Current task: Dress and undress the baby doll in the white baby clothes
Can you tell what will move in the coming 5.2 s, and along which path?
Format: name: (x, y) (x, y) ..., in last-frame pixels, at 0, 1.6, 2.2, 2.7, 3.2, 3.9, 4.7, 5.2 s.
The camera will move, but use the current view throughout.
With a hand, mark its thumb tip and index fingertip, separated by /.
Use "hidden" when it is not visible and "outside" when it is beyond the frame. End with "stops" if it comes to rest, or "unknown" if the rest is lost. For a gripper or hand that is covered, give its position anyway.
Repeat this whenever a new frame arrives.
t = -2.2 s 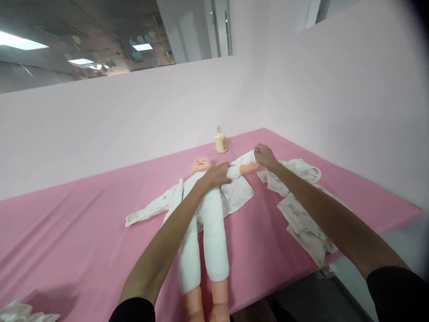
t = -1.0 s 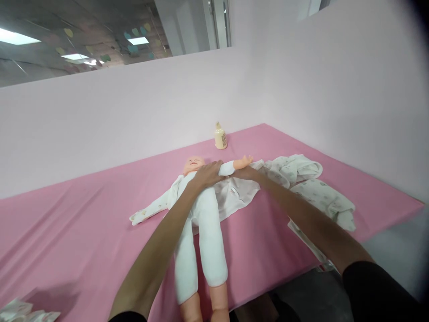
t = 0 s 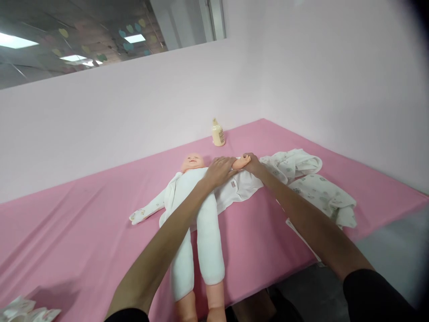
baby doll: (202, 206) (202, 206) (202, 204) (196, 205) (190, 216) stops
white patterned baby shirt: hidden (226, 188) (226, 187) (220, 186) (202, 186) (199, 193) stops
left hand: (241, 168)/(236, 165) (219, 171)/(221, 169) (213, 172)/(216, 171) (190, 176)/(184, 170) (178, 179)/(178, 178) (185, 209)/(182, 192) (187, 178)/(180, 183) (183, 174)/(184, 179)

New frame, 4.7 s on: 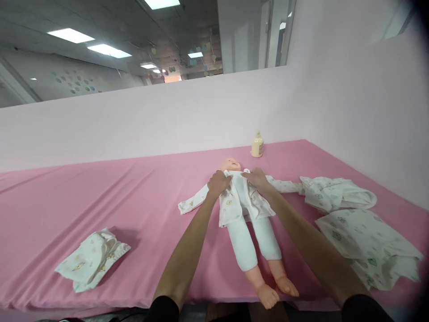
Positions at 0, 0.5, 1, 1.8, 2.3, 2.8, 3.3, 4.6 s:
left hand: (232, 177)/(225, 179) (228, 173)/(228, 178) (223, 171)/(225, 170) (226, 171)/(227, 175) (231, 173)/(233, 176) stops

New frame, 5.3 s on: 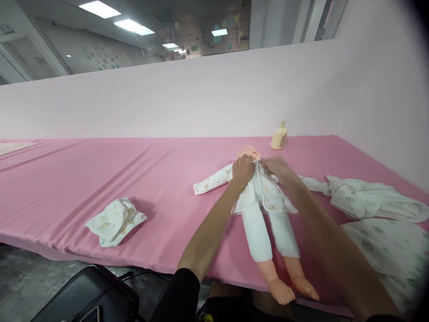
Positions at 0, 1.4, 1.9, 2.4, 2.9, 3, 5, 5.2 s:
right hand: (261, 163)/(265, 166) (259, 165)/(259, 168) (256, 163)/(258, 169) (256, 163)/(254, 168) (253, 164)/(259, 166) (252, 164)/(259, 166) (260, 164)/(266, 165) (260, 164)/(267, 165)

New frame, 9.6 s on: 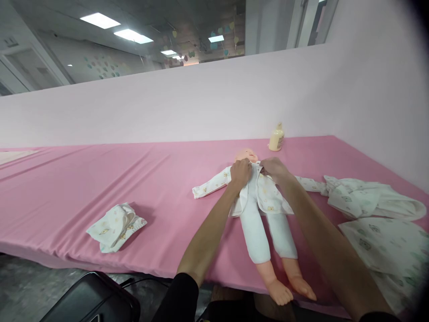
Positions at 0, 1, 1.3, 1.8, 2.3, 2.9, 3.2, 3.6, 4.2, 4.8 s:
left hand: (247, 164)/(248, 167) (250, 163)/(250, 170) (249, 163)/(248, 170) (248, 164)/(246, 170) (247, 164)/(248, 166) (247, 162)/(246, 167) (244, 163)/(243, 167) (246, 165)/(243, 167) (244, 171)/(240, 172) (244, 170)/(246, 172)

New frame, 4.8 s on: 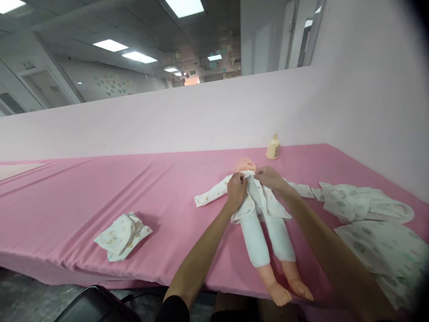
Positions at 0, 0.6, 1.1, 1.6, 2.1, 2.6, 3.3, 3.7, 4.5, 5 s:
white patterned baby shirt: (254, 195) (254, 194) (254, 195) (253, 195) (253, 195) (252, 195) (252, 191) (253, 187) (252, 184) (251, 183)
right hand: (255, 179)/(258, 181) (250, 179)/(252, 180) (250, 180)/(251, 183) (249, 177)/(250, 180) (246, 179)/(249, 180) (248, 181)/(245, 179) (253, 195)/(249, 183) (262, 197)/(258, 191) (260, 189)/(260, 191) (260, 189)/(258, 190)

